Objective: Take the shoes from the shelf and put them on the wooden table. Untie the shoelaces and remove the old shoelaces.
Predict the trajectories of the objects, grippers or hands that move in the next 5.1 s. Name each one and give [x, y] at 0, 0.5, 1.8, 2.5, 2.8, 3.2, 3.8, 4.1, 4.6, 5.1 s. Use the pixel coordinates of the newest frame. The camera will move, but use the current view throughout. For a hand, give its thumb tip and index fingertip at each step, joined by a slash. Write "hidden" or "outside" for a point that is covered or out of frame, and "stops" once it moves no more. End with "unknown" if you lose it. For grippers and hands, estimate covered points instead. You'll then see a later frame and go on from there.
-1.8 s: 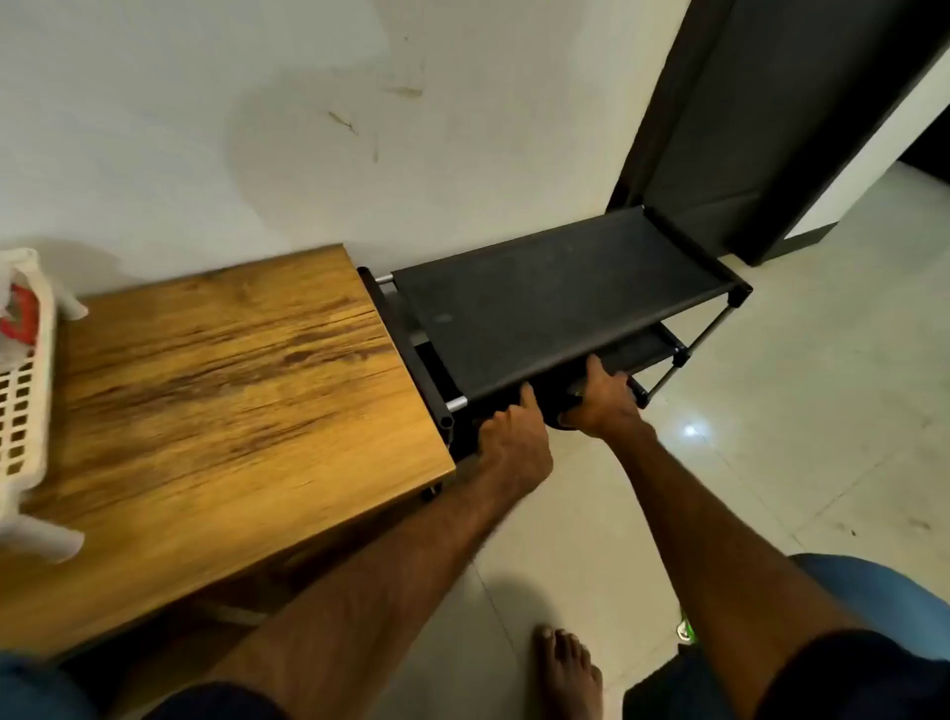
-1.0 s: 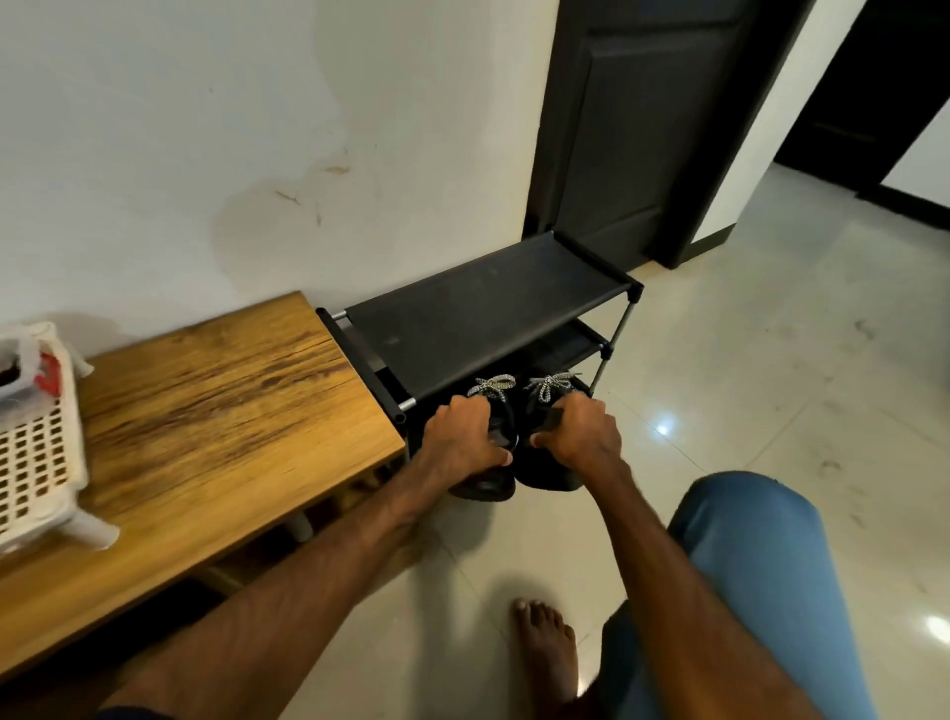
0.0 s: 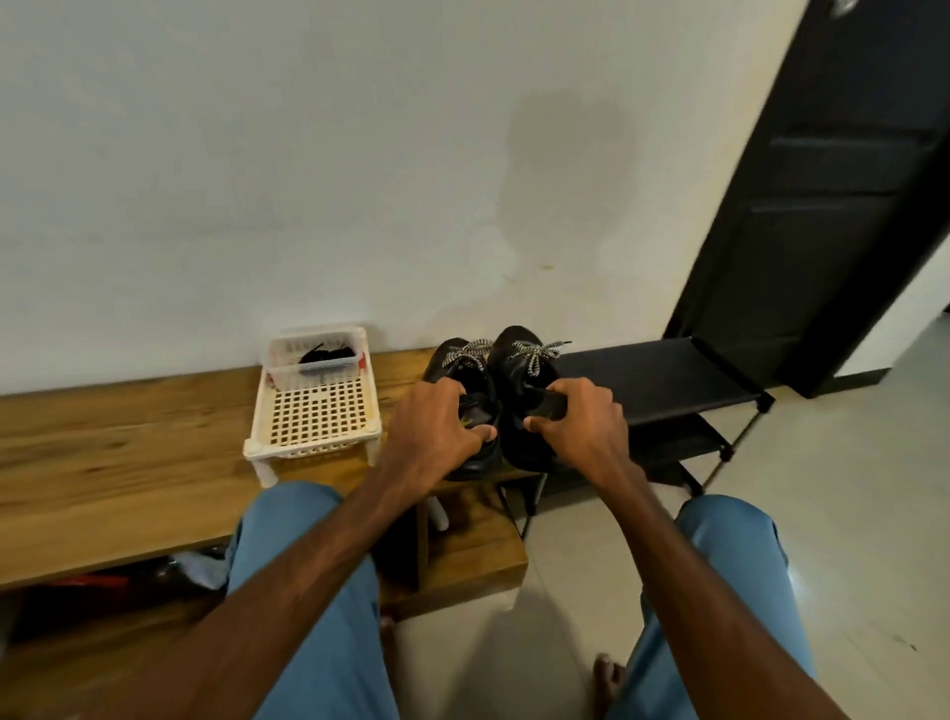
black sneaker: [465, 401] [418, 407] [426, 413] stops
black sneaker: [527, 396] [476, 397] [490, 386] stops
black-and-white patterned shoelace: [534, 353] [480, 367] [491, 361] [496, 348] [489, 350] [483, 348] [489, 355] [488, 353] [486, 355] [478, 352]
left hand: [500, 424]/[467, 407] [457, 435]/[427, 423] [481, 358]/[485, 355] [477, 359]/[480, 359] [478, 333]/[479, 334] [457, 308]/[460, 310] [492, 360]/[485, 351] [489, 359]/[488, 355] [477, 329]/[458, 306] [425, 303]/[421, 287]
right hand: [523, 421]/[539, 403] [473, 434]/[488, 415] [499, 348]/[496, 347] [535, 294]/[530, 295] [493, 337]/[514, 300] [494, 354]/[498, 356] [506, 324]/[504, 309] [495, 371]/[495, 357] [494, 370]/[488, 350] [491, 361]/[498, 358]

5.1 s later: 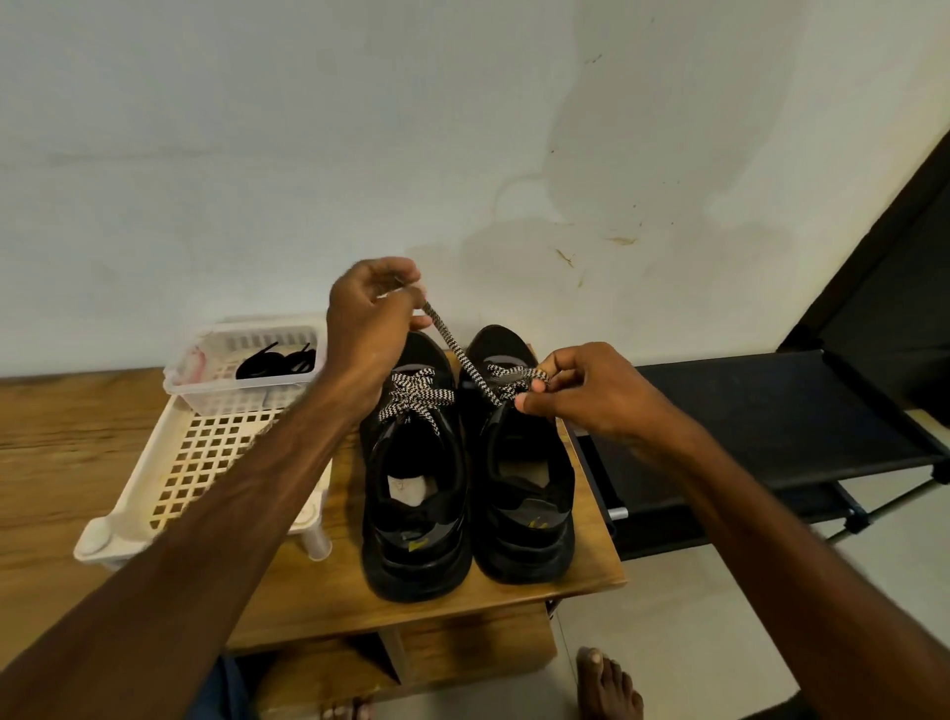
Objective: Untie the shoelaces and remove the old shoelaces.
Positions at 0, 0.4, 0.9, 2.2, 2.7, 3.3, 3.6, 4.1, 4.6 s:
black-and-white patterned shoelace: [500, 383] [531, 383] [518, 387] [530, 387] [515, 385] [514, 384] [513, 386] [513, 385] [507, 378]
left hand: [416, 296]/[412, 270] [527, 388]/[523, 366] [517, 408]/[495, 366] [544, 414]/[534, 403] [521, 385]/[525, 346] [488, 330]/[479, 325] [472, 347]/[461, 310] [518, 399]/[494, 374] [499, 392]/[487, 391]
right hand: [521, 404]/[533, 400] [606, 295]/[621, 285] [517, 447]/[530, 373] [543, 414]/[562, 395] [547, 416]/[564, 395] [544, 418]/[564, 398] [543, 417]/[560, 397] [540, 413]/[540, 384] [514, 393]/[518, 388]

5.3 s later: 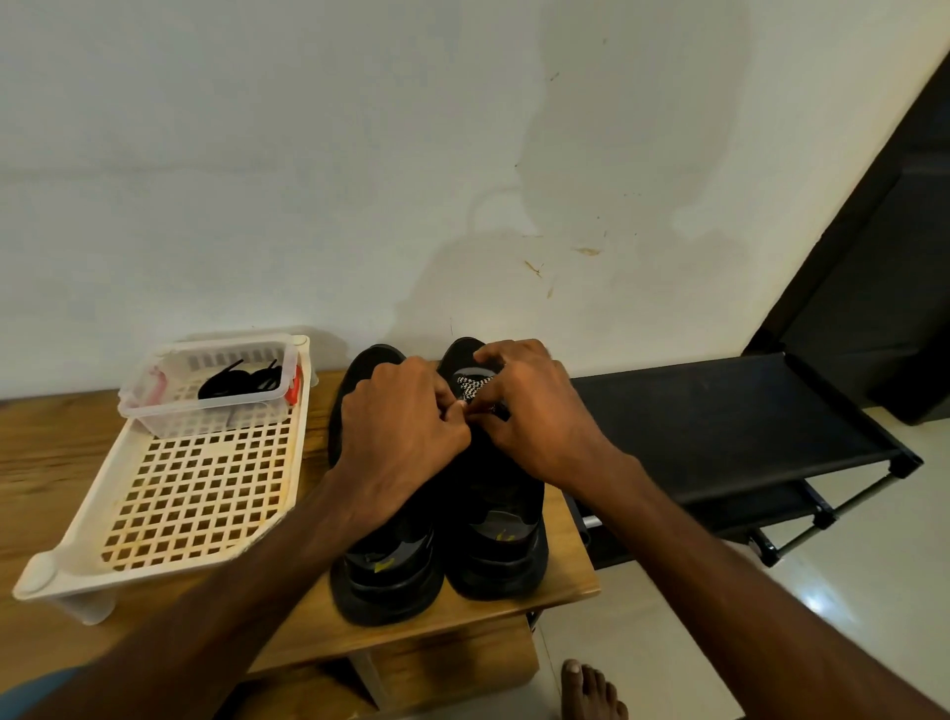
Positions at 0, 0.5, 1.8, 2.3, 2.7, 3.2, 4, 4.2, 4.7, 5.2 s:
black-and-white patterned shoelace: [471, 387] [498, 394] [498, 399] [497, 403] [495, 399] [486, 392] [471, 390] [490, 398] [483, 391] [496, 398]
left hand: [460, 399]/[456, 398] [467, 397]/[459, 400] [473, 399]/[463, 388] [505, 397]/[503, 371] [506, 390]/[499, 376] [482, 380]/[483, 343] [440, 343]/[423, 321] [508, 405]/[507, 380] [482, 369]/[474, 364] [510, 414]/[508, 384]
right hand: [470, 416]/[464, 400] [574, 355]/[584, 357] [561, 356]/[570, 346] [508, 421]/[520, 383] [517, 418]/[534, 394] [516, 418]/[534, 390] [517, 418]/[534, 391] [518, 415]/[533, 387] [519, 413]/[531, 391] [509, 418]/[520, 395]

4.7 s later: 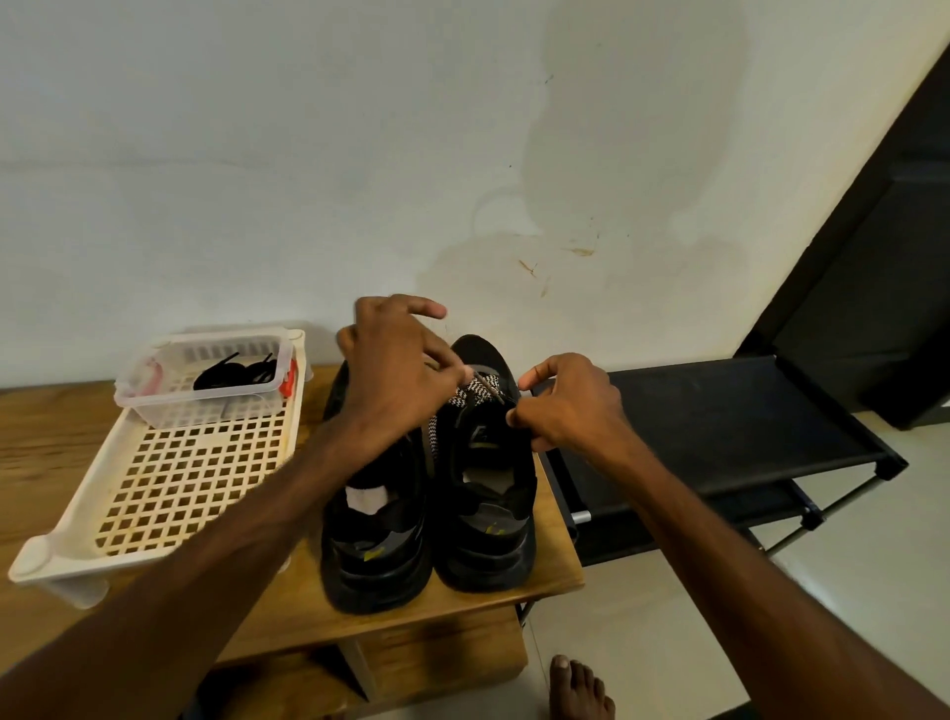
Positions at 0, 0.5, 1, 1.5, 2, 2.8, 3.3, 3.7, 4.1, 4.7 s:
black-and-white patterned shoelace: [473, 387] [487, 395] [496, 398] [493, 401] [497, 403] [489, 399] [479, 390] [484, 394] [478, 392] [493, 394]
left hand: [473, 366]/[465, 361] [499, 411]/[498, 381] [487, 419]/[479, 413] [490, 426]/[470, 415] [493, 421]/[475, 417] [499, 408]/[467, 407] [463, 402]/[462, 410] [459, 400]/[448, 411] [462, 400]/[450, 414] [465, 397]/[450, 400]
right hand: [509, 410]/[520, 388] [499, 415]/[510, 392] [500, 420]/[511, 393] [505, 415]/[506, 404] [509, 413]/[514, 408] [523, 425]/[529, 416] [485, 422]/[486, 394] [509, 390]/[507, 390] [474, 420]/[466, 395] [569, 369]/[573, 370]

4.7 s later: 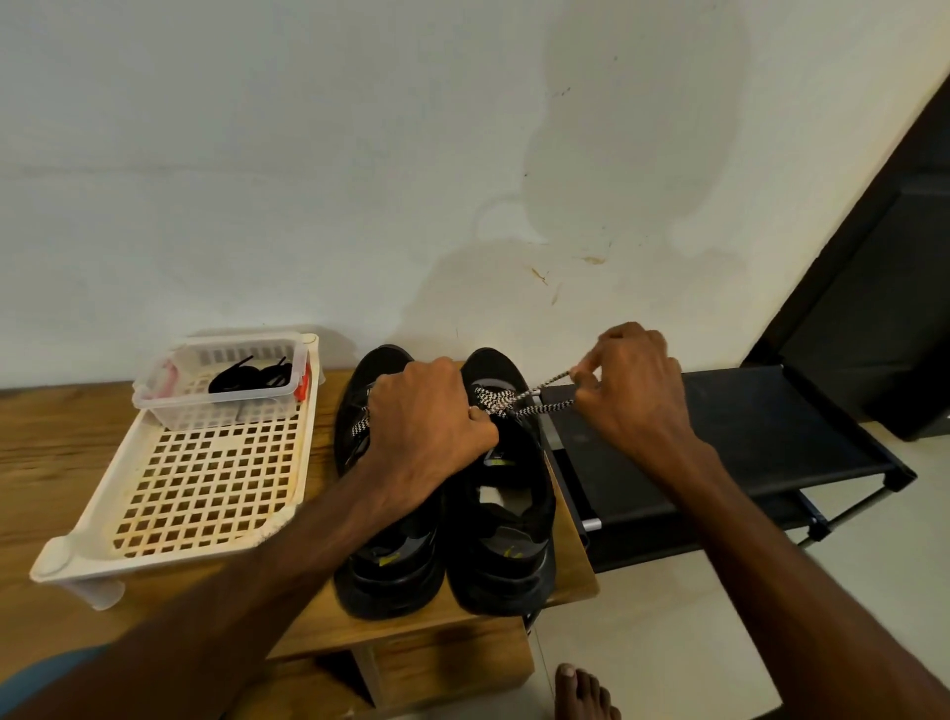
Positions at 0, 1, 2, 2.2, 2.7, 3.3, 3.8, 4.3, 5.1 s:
black-and-white patterned shoelace: [508, 401] [512, 410] [497, 406] [501, 406] [515, 413] [498, 402] [510, 409] [477, 401] [479, 408]
left hand: [482, 404]/[466, 407] [483, 403]/[460, 415] [476, 415]/[457, 390] [499, 411]/[483, 370] [521, 405]/[508, 395] [492, 380]/[496, 360] [516, 396]/[517, 386] [460, 355]/[452, 309] [428, 320]/[420, 324]
right hand: [584, 376]/[587, 377] [585, 367]/[592, 367] [529, 428]/[540, 415] [516, 425]/[529, 402] [520, 423]/[531, 406] [519, 424]/[532, 406] [520, 419]/[530, 403] [515, 422]/[525, 404] [521, 420]/[532, 412]

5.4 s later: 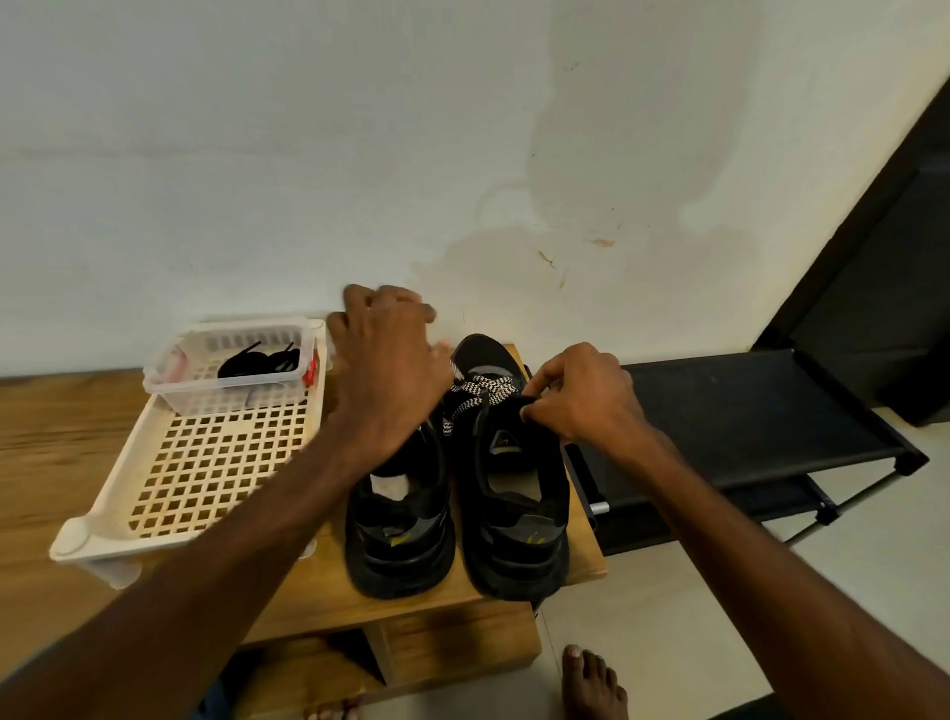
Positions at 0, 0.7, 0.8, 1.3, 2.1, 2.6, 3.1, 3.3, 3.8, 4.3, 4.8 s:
black-and-white patterned shoelace: [481, 389] [481, 389] [481, 389] [493, 389] [497, 387] [524, 383] [497, 385] [507, 385] [519, 388] [505, 390] [513, 396]
left hand: [447, 341]/[431, 318] [473, 392]/[474, 391] [477, 390]/[478, 391] [476, 390]/[472, 392] [480, 389]/[471, 396] [478, 385]/[466, 392] [476, 388]/[465, 395] [480, 385]/[467, 392] [486, 388]/[473, 401] [489, 398]/[472, 383] [510, 408]/[505, 363]
right hand: [525, 406]/[524, 396] [543, 412]/[542, 400] [537, 412]/[531, 391] [491, 393]/[496, 388] [493, 395]/[485, 380] [595, 332]/[598, 333] [494, 387]/[490, 381] [527, 368]/[525, 365] [560, 342]/[576, 335] [529, 404]/[534, 395] [522, 413]/[539, 388]

